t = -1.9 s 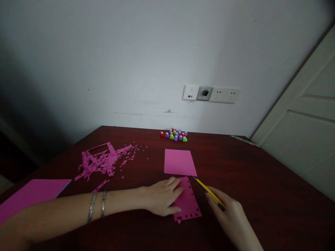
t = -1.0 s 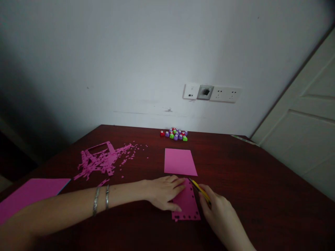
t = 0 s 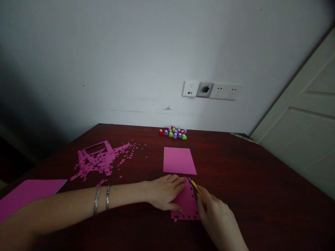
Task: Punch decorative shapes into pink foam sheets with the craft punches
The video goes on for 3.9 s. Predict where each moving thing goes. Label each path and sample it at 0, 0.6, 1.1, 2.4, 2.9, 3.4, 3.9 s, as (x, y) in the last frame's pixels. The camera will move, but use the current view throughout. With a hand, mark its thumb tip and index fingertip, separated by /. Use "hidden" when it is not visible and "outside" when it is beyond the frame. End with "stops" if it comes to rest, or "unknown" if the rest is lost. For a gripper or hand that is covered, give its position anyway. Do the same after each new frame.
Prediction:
yellow utility knife: (199, 193) (199, 194) (198, 193) (198, 195) (198, 197) (199, 201) (200, 206)
right hand: (201, 197)/(195, 190) (200, 199)/(195, 190) (200, 200)/(195, 190) (198, 200)/(195, 194) (200, 205)/(195, 195) (202, 211)/(195, 198) (205, 218)/(197, 203)

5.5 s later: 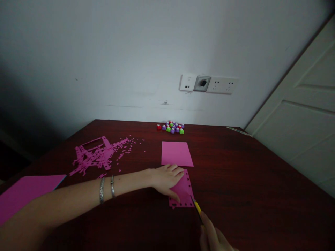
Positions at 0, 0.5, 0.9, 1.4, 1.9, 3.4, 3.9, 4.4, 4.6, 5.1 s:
pink foam sheet with punched edges: (181, 188) (181, 188) (181, 193) (183, 192) (180, 192) (180, 192) (180, 192) (182, 199) (188, 200) (189, 200)
yellow utility knife: hidden hidden hidden (203, 194) (199, 193) hidden hidden (207, 204) (201, 196) (199, 195)
left hand: (182, 201)/(186, 174) (182, 202)/(186, 174) (181, 204)/(182, 180) (178, 204)/(182, 190) (185, 195)/(187, 181) (185, 193)/(190, 178) (185, 193)/(190, 177) (180, 197)/(182, 180) (177, 202)/(179, 187) (187, 196)/(188, 183)

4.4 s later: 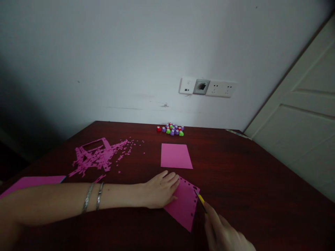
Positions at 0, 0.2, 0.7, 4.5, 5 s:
pink foam sheet with punched edges: (181, 202) (187, 202) (188, 202) stops
yellow utility knife: (206, 206) (200, 198) (198, 197) hidden hidden
left hand: (179, 199)/(181, 182) (176, 204)/(178, 189) (186, 198)/(187, 185) (187, 200)/(189, 181) (187, 200)/(189, 182)
right hand: (211, 218)/(201, 204) (208, 213)/(197, 196) (205, 211)/(195, 194) unknown

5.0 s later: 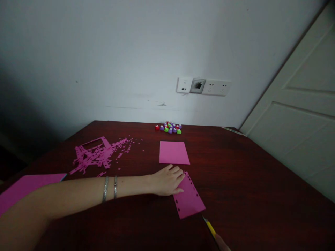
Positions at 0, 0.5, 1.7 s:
left hand: (184, 193)/(186, 176) (189, 170)/(190, 166) unknown

